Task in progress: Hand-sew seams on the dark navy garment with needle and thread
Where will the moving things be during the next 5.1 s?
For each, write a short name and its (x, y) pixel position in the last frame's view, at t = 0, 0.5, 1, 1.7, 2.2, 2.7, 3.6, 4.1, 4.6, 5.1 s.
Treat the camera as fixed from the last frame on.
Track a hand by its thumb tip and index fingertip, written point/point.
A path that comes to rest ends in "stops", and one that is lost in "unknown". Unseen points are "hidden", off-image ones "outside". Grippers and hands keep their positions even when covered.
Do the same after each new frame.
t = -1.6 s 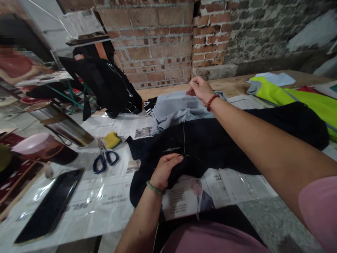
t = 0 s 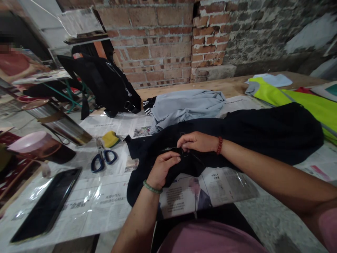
dark navy garment: (223, 136) (223, 136) (222, 138) (223, 138) (223, 138) (224, 139) (222, 141) (221, 142) (223, 139) (229, 136)
sewing needle with thread: (177, 148) (175, 148) (178, 153) (180, 156) (180, 158) (173, 151) (179, 105) (184, 93) (184, 138) (203, 135)
left hand: (181, 159)/(180, 157) (179, 157)/(179, 156) (180, 157)/(181, 157) (182, 159)/(182, 159) (184, 160)/(184, 160) (184, 158)/(183, 163) (182, 159)/(184, 157) (183, 159)/(185, 157) (184, 159)/(184, 157) (191, 161)/(188, 166)
right hand: (184, 147)/(178, 149) (182, 148)/(170, 145) (182, 161)/(179, 160) (184, 161)/(180, 161) (186, 167)/(181, 169) (175, 154)/(173, 155) (181, 108)/(176, 109) (187, 93)/(182, 94) (187, 140)/(182, 141) (206, 136)/(201, 135)

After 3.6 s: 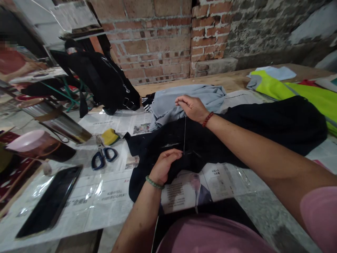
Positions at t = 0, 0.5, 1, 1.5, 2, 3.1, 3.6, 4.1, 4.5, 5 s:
dark navy garment: (222, 137) (221, 138) (223, 135) (230, 132) (227, 133) (226, 135) stops
sewing needle with thread: (177, 100) (183, 87) (183, 134) (202, 131) (202, 130) hidden (193, 159) (194, 156) (193, 155) (191, 150)
left hand: (181, 155)/(183, 153) (182, 156)/(184, 154) (183, 155)/(183, 153) (191, 157)/(188, 162) (184, 149)/(186, 150) (189, 153)/(188, 154) (187, 152)/(188, 151) (189, 153)/(190, 153) (191, 155)/(193, 154) (190, 154)/(194, 153)
right hand: (180, 103)/(175, 105) (185, 88)/(181, 89) (187, 136)/(182, 137) (206, 132)/(201, 131) (206, 132)/(201, 130) (292, 166)/(269, 165) (197, 160)/(192, 164) (197, 160)/(194, 166) (197, 160)/(195, 168) (208, 151)/(203, 148)

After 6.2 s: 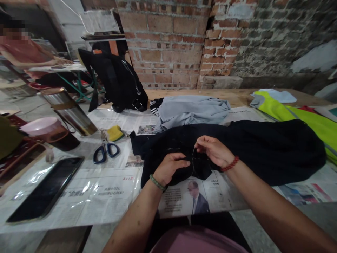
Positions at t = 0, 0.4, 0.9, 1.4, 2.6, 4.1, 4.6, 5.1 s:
sewing needle with thread: (196, 145) (195, 124) (208, 99) (214, 90) (189, 153) (187, 155) (188, 155) (194, 153)
left hand: (191, 163)/(189, 161) (187, 160)/(186, 156) (187, 159)/(185, 156) (187, 160)/(185, 157) (188, 160)/(187, 158) stops
right hand: (196, 141)/(198, 144) (197, 129)/(196, 126) (206, 103)/(207, 102) (212, 93)/(213, 93) (195, 154)/(189, 158) (190, 159)/(187, 158) (191, 159)/(188, 158) (200, 155)/(197, 155)

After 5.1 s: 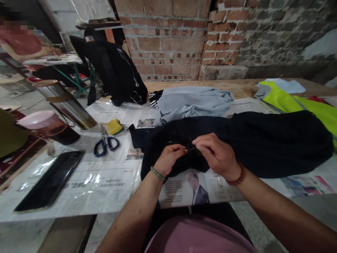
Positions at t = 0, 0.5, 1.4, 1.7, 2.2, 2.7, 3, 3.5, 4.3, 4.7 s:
sewing needle with thread: (193, 145) (199, 106) (212, 77) (199, 132) (210, 137) (213, 135) (322, 135) (244, 149) (195, 157) (195, 155)
left hand: (189, 151)/(188, 151) (186, 153)/(186, 149) (186, 153)/(186, 149) (186, 151)/(186, 148) (193, 160)/(193, 159) (192, 154)/(192, 153) (191, 153)/(191, 155) (190, 154)/(191, 152) (192, 154)/(191, 151) (193, 156)/(194, 155)
right hand: (200, 148)/(196, 148) (198, 110)/(198, 110) (207, 85)/(206, 87) (200, 133)/(197, 133) (213, 137)/(209, 135) (217, 137)/(213, 134) (293, 147)/(293, 142) (228, 170)/(221, 173) (198, 162)/(196, 166) (196, 159)/(196, 164)

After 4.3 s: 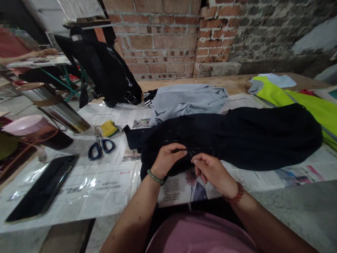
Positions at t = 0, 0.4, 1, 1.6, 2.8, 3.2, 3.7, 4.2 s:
dark navy garment: (223, 136) (223, 135) (223, 135) (224, 135) (222, 137) (222, 136) (226, 135) (230, 135)
sewing needle with thread: (191, 155) (191, 154) (190, 149) (190, 142) (196, 82) (201, 81) (197, 139) (206, 134)
left hand: (188, 152)/(187, 150) (189, 154)/(190, 153) (189, 153)/(192, 151) (188, 151)/(189, 152) (183, 148)/(181, 152) (183, 148)/(182, 152) (186, 149)/(183, 154) (166, 165)/(175, 165)
right hand: (194, 160)/(192, 164) (192, 157)/(193, 162) (200, 137)/(197, 140) (189, 139)/(190, 143) (195, 85)/(195, 85) (200, 82)/(198, 83) (200, 142)/(195, 138) (209, 135)/(204, 133)

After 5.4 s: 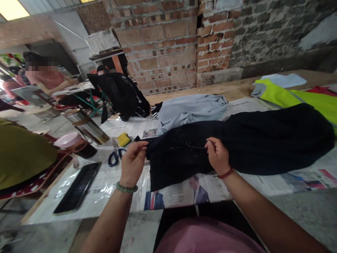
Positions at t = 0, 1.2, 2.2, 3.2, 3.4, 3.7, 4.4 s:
dark navy garment: (227, 143) (220, 140) stops
sewing needle with thread: (207, 142) (187, 150) (188, 152) (185, 154) stops
left hand: (147, 151)/(150, 144) (185, 160)/(189, 160) (187, 160)/(190, 161) (185, 158)/(188, 158) (184, 158)/(186, 154) (185, 158)/(186, 153) (185, 159)/(186, 151)
right hand: (210, 143)/(207, 141) (195, 149)/(189, 150) (189, 150)/(184, 151) (188, 164)/(185, 161) (188, 162)/(185, 160) (187, 162)/(185, 161) (188, 156)/(185, 159)

